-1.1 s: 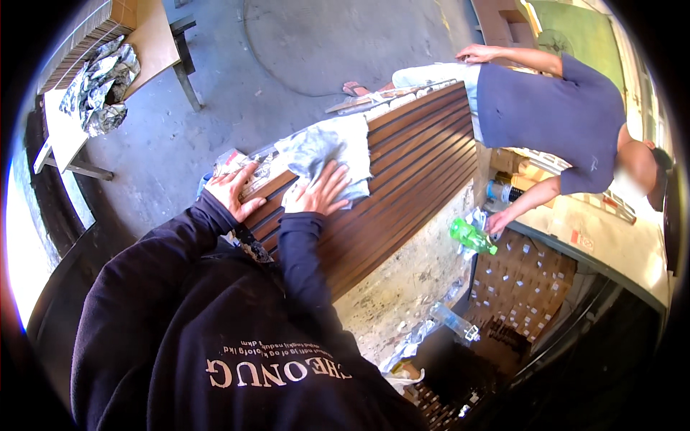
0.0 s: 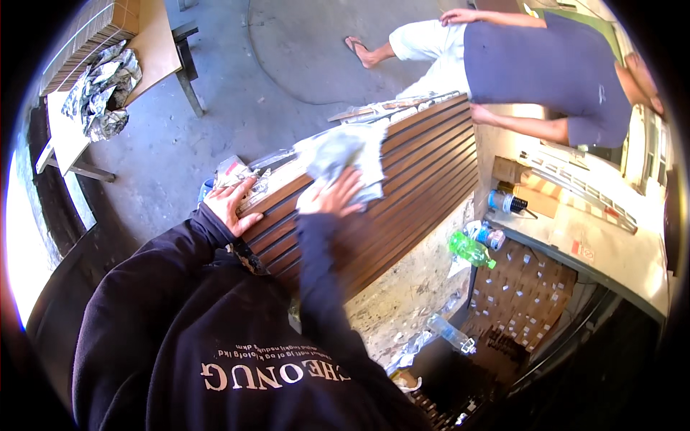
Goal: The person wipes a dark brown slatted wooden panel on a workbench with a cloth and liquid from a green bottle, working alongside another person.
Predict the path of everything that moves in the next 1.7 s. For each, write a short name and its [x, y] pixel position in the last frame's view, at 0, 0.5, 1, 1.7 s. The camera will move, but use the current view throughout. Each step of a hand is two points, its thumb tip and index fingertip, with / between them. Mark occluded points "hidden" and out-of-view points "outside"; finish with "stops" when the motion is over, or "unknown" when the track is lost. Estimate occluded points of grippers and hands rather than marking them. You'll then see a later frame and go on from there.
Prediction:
pale blue-white cloth: [344, 158] [341, 143] [388, 127] [358, 138]
right hand: [317, 183]/[352, 169] [316, 174]/[353, 154] [370, 149]/[403, 137] [346, 162]/[376, 141]

